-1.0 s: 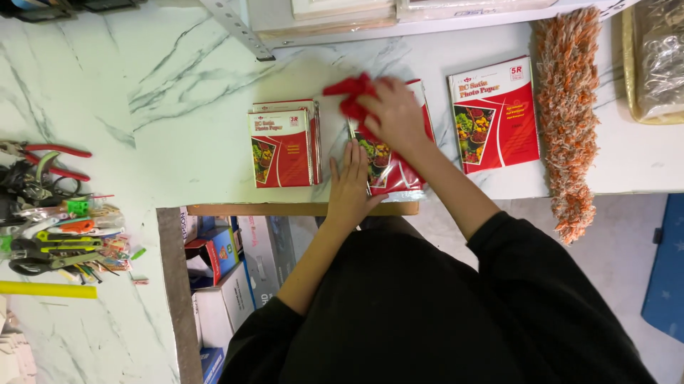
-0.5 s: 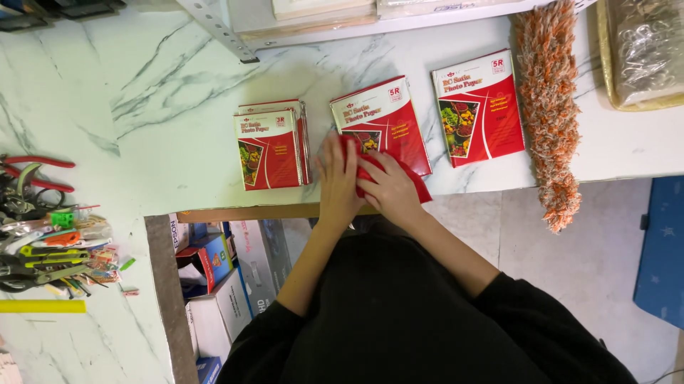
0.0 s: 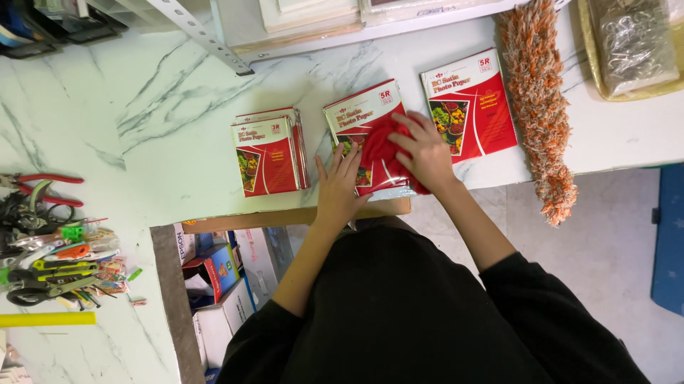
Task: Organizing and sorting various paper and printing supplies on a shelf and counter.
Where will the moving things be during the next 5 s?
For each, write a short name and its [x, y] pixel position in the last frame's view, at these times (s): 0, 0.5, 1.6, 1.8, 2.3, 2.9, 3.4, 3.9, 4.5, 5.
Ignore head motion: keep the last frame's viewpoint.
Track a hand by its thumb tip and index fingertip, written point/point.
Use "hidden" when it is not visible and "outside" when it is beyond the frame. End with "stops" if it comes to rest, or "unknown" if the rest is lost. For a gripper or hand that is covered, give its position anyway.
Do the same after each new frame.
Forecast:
red cloth: [393, 149] [401, 117] [459, 121] [424, 131] [554, 157] [499, 145] [379, 102] [398, 152] [387, 115] [373, 134]
red and white 5R photo paper pack: [371, 139] [371, 139] [418, 156] [436, 105] [508, 105] [464, 92] [476, 101] stops
left hand: [371, 197]/[359, 151] [393, 190]/[384, 144] [395, 175]/[402, 175] [390, 150]/[406, 136] [497, 141]/[529, 101] [452, 138]/[460, 104] [380, 181]/[344, 135] [377, 182]/[343, 134] [377, 187]/[343, 133] [377, 187]/[318, 133]
right hand: [400, 154]/[392, 137] [416, 126]/[414, 105] [457, 142]/[464, 111] [419, 169]/[428, 148] [554, 164]/[576, 146] [498, 158]/[515, 137] [379, 112]/[377, 87] [386, 168]/[384, 141] [377, 127]/[382, 96] [343, 145]/[334, 116]

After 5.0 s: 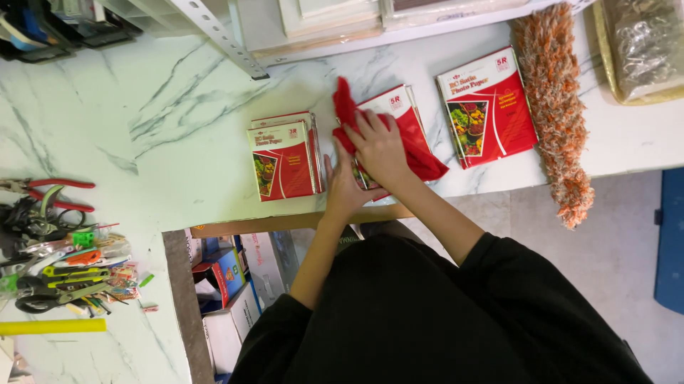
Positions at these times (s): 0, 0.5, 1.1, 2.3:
red cloth: [389, 139] [406, 181] [429, 166] [498, 123]
red and white 5R photo paper pack: [387, 139] [390, 143] [391, 144] [416, 154]
left hand: [392, 192]/[334, 137] [386, 198]/[368, 141] [389, 204]/[371, 143] [389, 179]/[399, 168]
right hand: [359, 149]/[351, 121] [384, 193]/[371, 182] [435, 178]/[426, 164] [500, 125]/[509, 89]

